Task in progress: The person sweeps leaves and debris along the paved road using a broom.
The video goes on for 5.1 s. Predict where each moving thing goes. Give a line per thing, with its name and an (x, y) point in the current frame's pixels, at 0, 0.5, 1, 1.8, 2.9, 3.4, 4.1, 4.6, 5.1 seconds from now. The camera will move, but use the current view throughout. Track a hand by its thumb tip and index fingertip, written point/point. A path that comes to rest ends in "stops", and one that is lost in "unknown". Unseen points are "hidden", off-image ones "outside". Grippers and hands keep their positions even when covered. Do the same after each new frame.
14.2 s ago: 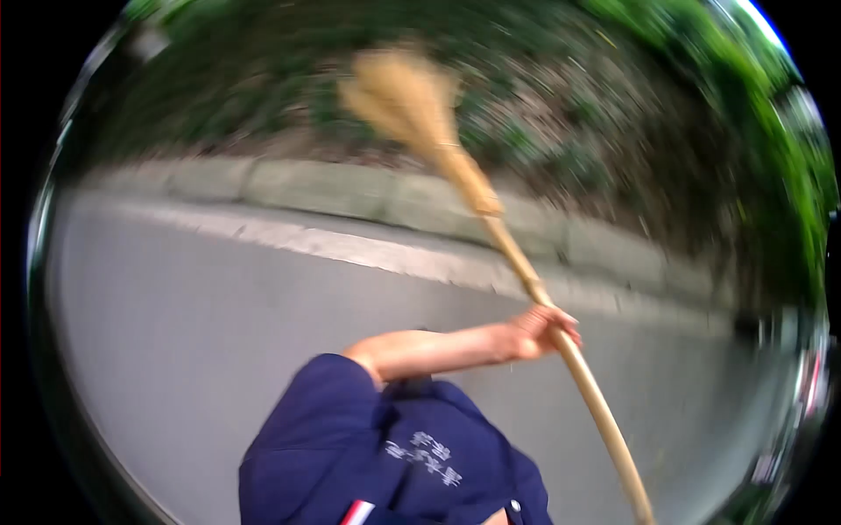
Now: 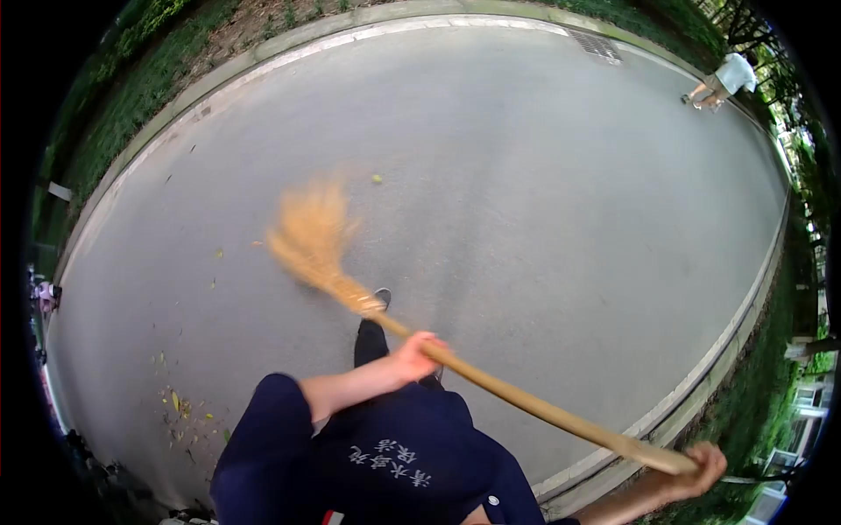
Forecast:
straw broom with bamboo handle: (399, 329) (222, 214) (397, 58) outside outside outside outside outside outside
left hand: (434, 336)/(436, 339) (258, 230)/(256, 236) (436, 78)/(433, 82) (490, 16)/(488, 14) (560, 11)/(560, 10) unknown
right hand: (715, 453)/(709, 456) (483, 158)/(493, 157) (663, 50)/(659, 59) (620, 20)/(622, 20) (656, 34)/(657, 34) unknown

